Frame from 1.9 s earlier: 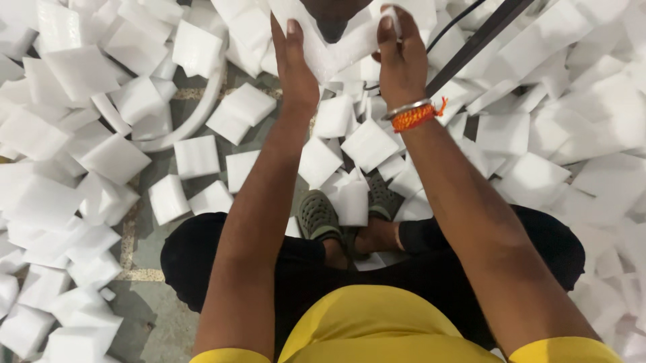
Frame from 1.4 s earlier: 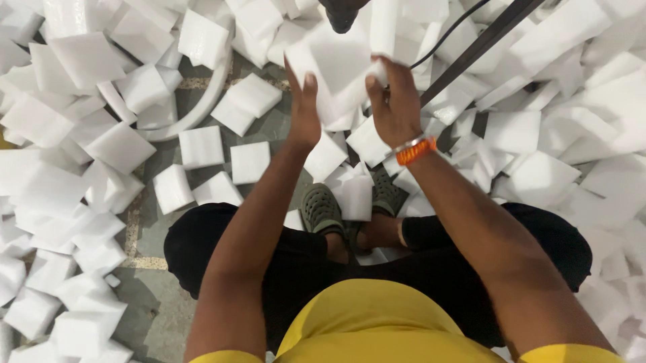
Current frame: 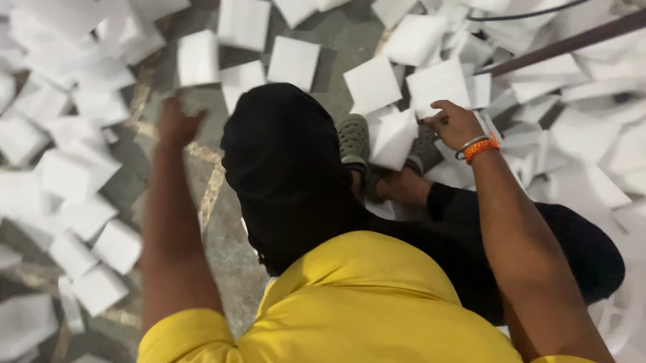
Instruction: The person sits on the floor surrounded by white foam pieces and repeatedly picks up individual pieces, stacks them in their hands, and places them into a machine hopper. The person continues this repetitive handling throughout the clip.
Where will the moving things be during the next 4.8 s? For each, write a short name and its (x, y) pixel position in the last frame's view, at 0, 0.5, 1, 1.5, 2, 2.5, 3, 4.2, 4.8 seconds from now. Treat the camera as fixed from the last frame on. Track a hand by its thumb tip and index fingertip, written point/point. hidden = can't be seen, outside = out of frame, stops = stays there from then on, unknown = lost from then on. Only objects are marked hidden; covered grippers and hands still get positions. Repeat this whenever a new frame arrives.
thick white foam square: (294, 63) (294, 63) (319, 107) (311, 78) (379, 137) (391, 131) (389, 130) (390, 123) (394, 119)
left hand: (207, 112)/(180, 91) (303, 74)/(281, 32) (321, 119)/(312, 83) (314, 77)/(298, 49) (397, 132)/(406, 105) (414, 127)/(421, 102) (416, 125)/(421, 100) (408, 122)/(412, 97) (414, 118)/(416, 94)
right hand: (427, 122)/(435, 107) (445, 137)/(454, 127) (449, 117)/(456, 110) (463, 111)/(468, 108) (571, 107)/(582, 103) (611, 99)/outside unknown

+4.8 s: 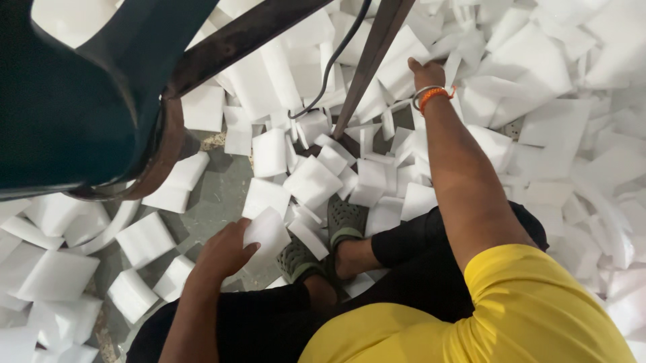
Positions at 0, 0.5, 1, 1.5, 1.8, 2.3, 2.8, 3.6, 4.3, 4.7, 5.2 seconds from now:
thick white foam square: (266, 235) (267, 238) (266, 236) (254, 214) (244, 185) (223, 205) (229, 212) (219, 160) (208, 149) (234, 185) (255, 197)
white foam angle piece: (402, 61) (402, 61) (386, 91) (391, 131) (326, 184) (216, 233) (217, 250) (225, 161) (225, 150) (240, 192) (259, 211)
left hand: (257, 246)/(248, 224) (259, 245)/(250, 224) (258, 244)/(248, 223) (245, 224)/(223, 204) (239, 200)/(215, 191) (222, 223)/(210, 192) (247, 228)/(207, 179) (207, 160)/(215, 132) (178, 137)/(189, 101) (217, 181)/(210, 149) (277, 231)/(225, 182)
right hand: (407, 59)/(416, 67) (414, 64)/(438, 36) (392, 113)/(404, 71) (400, 137)/(414, 116) (352, 185)/(361, 164) (263, 213)/(269, 155) (276, 223)/(284, 154) (266, 128)/(256, 104) (253, 104)/(252, 62) (268, 159)/(269, 120) (294, 156)/(287, 146)

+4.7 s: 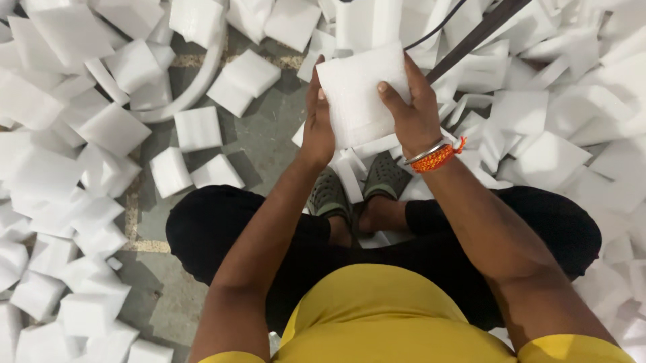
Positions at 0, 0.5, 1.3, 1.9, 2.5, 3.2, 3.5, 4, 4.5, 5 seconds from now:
thick white foam square: (331, 103) (342, 123) (328, 91) (332, 22) (330, 89) (337, 110) (331, 107) (312, 64) (316, 69) (325, 14)
white foam angle piece: (371, 94) (377, 119) (367, 87) (379, 17) (373, 78) (376, 102) (375, 101) (371, 68) (366, 52) (380, 5)
left hand: (321, 91)/(319, 61) (352, 162)/(323, 97) (323, 92)/(320, 73) outside (328, 90)/(319, 62) (342, 129)/(317, 82) (318, 119)/(315, 63) (318, 80)/(315, 36) (308, 38)/(306, 21) outside
right hand: (379, 86)/(393, 50) (398, 96)/(386, 88) (381, 88)/(396, 58) outside (384, 83)/(406, 43) (407, 85)/(409, 60) (385, 69)/(393, 47) (399, 12)/outside (402, 32)/outside outside

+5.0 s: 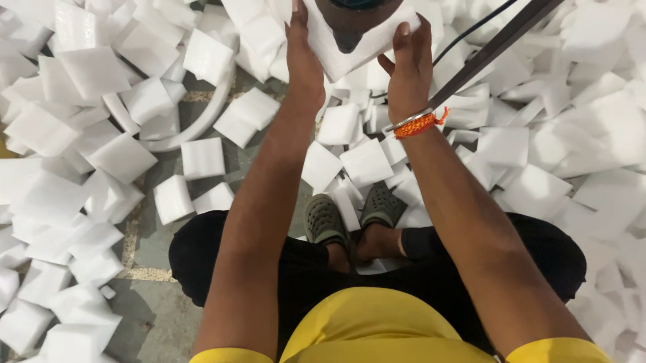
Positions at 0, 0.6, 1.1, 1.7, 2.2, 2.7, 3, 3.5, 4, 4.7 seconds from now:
thick white foam square: (325, 48) (272, 125) (120, 316) hidden hidden hidden hidden hidden hidden hidden
white foam angle piece: (376, 42) (310, 105) (143, 291) hidden hidden hidden hidden hidden hidden hidden
thick white foam square: hidden hidden (245, 328) (245, 328) (233, 295) (160, 125) (333, 130) (353, 137) (345, 143) (353, 155)
left hand: (298, 18)/(299, 3) (275, 123)/(259, 119) (90, 300)/(70, 311) (191, 330)/(164, 322) (241, 290)/(227, 290) (136, 122)/(105, 111) (323, 129)/(314, 100) (344, 136)/(337, 126) (356, 156)/(336, 124) (360, 168)/(343, 131)
right hand: (406, 31)/(417, 14) (326, 150)/(336, 118) (338, 176)/(341, 165) (322, 174)/(324, 165) (337, 171)/(339, 160) (356, 152)/(364, 146) (349, 169)/(360, 150) (366, 148)/(362, 125) (437, 97)/(447, 93) (463, 95)/(475, 94)

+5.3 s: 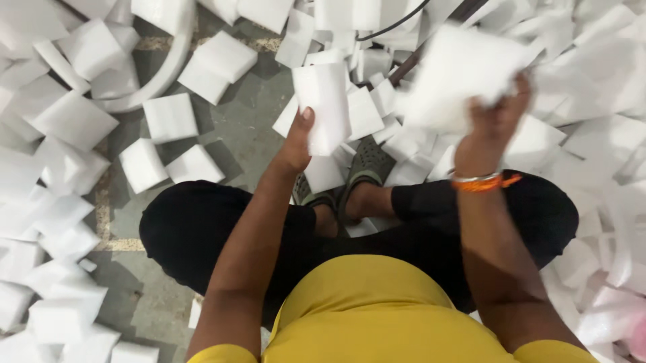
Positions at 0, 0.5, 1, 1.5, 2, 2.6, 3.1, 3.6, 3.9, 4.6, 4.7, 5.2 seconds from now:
thick white foam square: (323, 107) (303, 117) (299, 106) (297, 33) (296, 13) (298, 74) (314, 92) (298, 82) (300, 68) outside outside (302, 44)
white foam angle piece: (464, 79) (355, 109) (351, 100) (355, 22) (354, 10) (345, 63) (355, 92) (346, 67) (346, 56) outside outside (352, 35)
left hand: (307, 112)/(319, 95) (316, 127)/(284, 72) (302, 105)/(290, 66) (278, 8)/outside outside (288, 61)/(284, 26) (326, 129)/(291, 58) (319, 101)/(277, 57) (309, 81)/(284, 48) outside outside (296, 53)/(287, 17)
right hand: (475, 98)/(514, 70) (370, 119)/(389, 75) (374, 102)/(379, 70) outside outside (363, 58)/(368, 22) (376, 72)/(369, 61) (364, 76)/(380, 36) (368, 62)/(379, 31) outside outside (364, 42)/(379, 6)

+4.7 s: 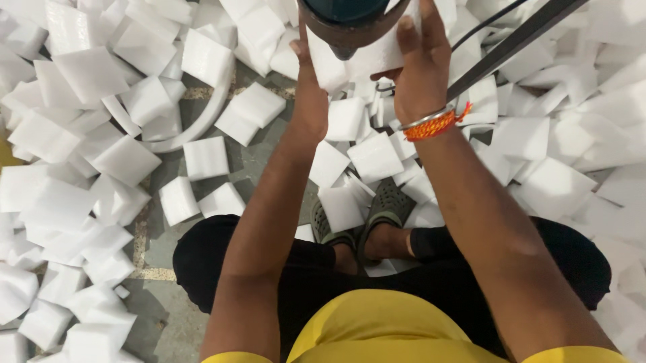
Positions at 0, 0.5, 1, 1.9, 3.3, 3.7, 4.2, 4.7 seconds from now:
thick white foam square: (328, 67) (334, 104) (338, 137) (324, 141) (301, 139) (110, 181) hidden hidden
white foam angle piece: (378, 56) (380, 98) (376, 131) (372, 140) (347, 134) (159, 151) hidden hidden
left hand: (297, 48)/(314, 15) (328, 111)/(322, 79) (350, 176)/(319, 118) (330, 151)/(319, 104) (311, 153)/(301, 126) (110, 181)/(95, 177) outside (160, 235)/(122, 229)
right hand: (408, 22)/outside (391, 106)/(406, 75) (401, 124)/(390, 112) (391, 123)/(387, 113) (366, 119)/(369, 103) (357, 144)/(357, 129) (334, 165)/(333, 158) (345, 177)/(346, 168)

